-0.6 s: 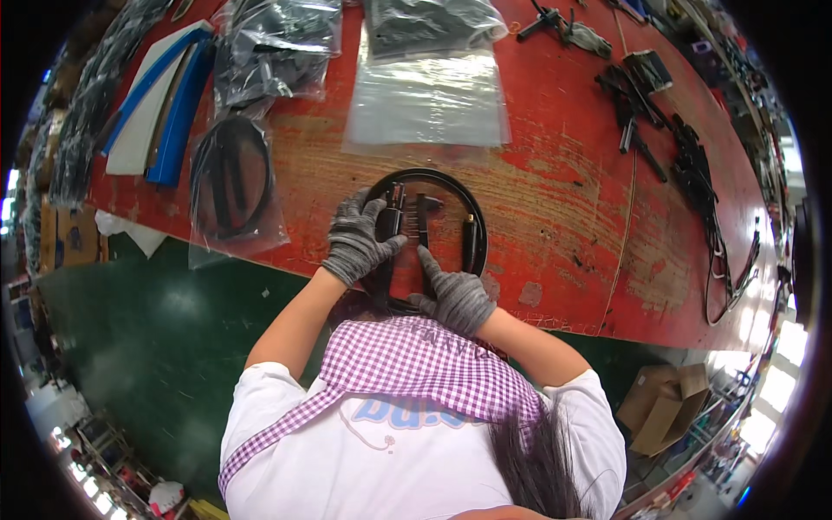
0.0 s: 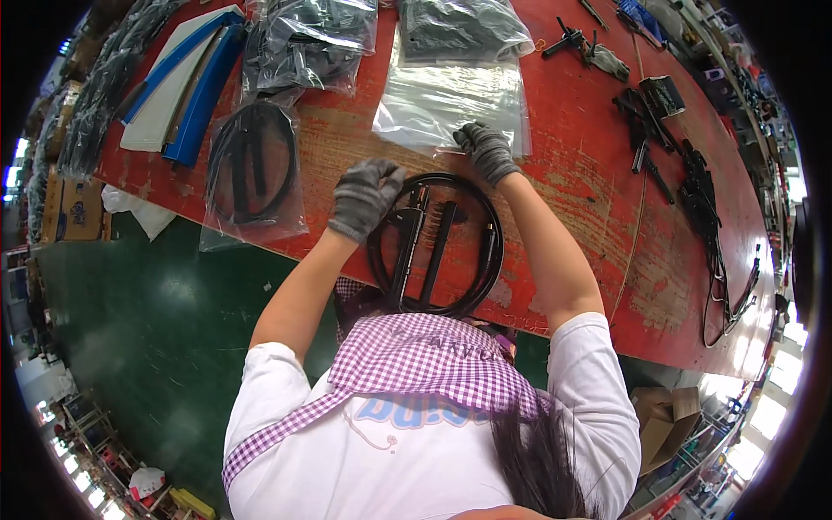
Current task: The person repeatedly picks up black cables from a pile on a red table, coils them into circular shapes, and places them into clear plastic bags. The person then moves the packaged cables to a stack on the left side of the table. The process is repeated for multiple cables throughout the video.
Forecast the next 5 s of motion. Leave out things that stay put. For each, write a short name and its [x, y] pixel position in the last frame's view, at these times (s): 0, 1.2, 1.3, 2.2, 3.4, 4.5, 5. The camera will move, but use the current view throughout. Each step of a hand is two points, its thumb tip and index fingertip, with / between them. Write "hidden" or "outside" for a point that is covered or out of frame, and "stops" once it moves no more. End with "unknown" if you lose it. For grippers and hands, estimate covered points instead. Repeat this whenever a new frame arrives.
coiled black cable: [435, 243] [435, 243] [435, 243] [374, 330] [251, 156] stops
clear plastic bag: [452, 101] [460, 109] [458, 108] [404, 309] [252, 166] stops
black cable: hidden hidden hidden hidden hidden [706, 274] [634, 271]
left hand: [408, 175]/[396, 177] [393, 129]/[399, 120] [387, 137]/[397, 123] [268, 314]/[265, 300] [377, 205]/[384, 199] [437, 213]/[432, 203] [550, 252]/[539, 263]
right hand: [455, 145]/[461, 139] [516, 155]/[514, 142] [507, 168]/[504, 146] [566, 303]/[556, 278] [599, 194]/[599, 191] [633, 262]/[638, 261] [457, 313]/[453, 292]

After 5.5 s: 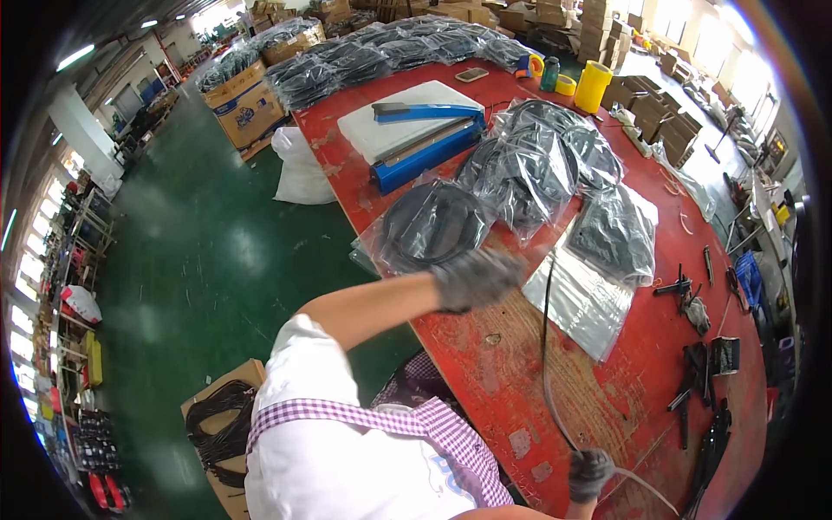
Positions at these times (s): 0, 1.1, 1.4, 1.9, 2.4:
black cable: [549, 396] [557, 366] [589, 391] [518, 377] [524, 380]
left hand: [515, 272]/[508, 267] [610, 329]/[588, 345] [586, 431]/[582, 419] [525, 368]/[536, 343] [524, 371]/[540, 340]
right hand: [575, 456]/[583, 459] [622, 366]/[609, 368] [643, 385]/[622, 357] [549, 386]/[569, 375] [554, 379]/[566, 362]

